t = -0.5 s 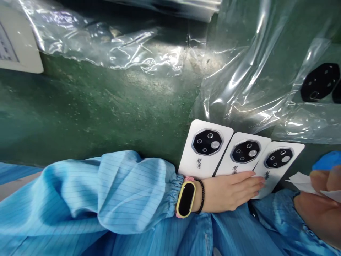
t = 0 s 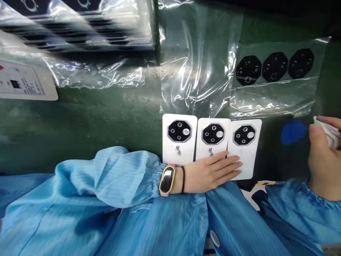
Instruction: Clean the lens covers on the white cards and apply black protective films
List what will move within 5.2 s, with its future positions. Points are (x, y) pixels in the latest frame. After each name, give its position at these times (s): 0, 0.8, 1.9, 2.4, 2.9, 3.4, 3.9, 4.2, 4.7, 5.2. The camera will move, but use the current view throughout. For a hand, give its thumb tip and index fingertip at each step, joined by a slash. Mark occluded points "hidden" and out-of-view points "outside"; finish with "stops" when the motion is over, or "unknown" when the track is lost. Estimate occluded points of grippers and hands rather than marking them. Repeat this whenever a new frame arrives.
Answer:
black octagonal protective film: (275, 67) (275, 67) (274, 64) (311, 98) (293, 154) (295, 144) (274, 137) (257, 140) (253, 140) (253, 140)
left hand: (226, 177)/(240, 171) (229, 185)/(241, 173) (227, 183)/(241, 173) (244, 204)/(252, 178) (279, 156)/(260, 152) (275, 148)/(261, 147) (256, 165)/(250, 160) (248, 169)/(248, 157) (245, 165)/(247, 153) (241, 166)/(248, 155)

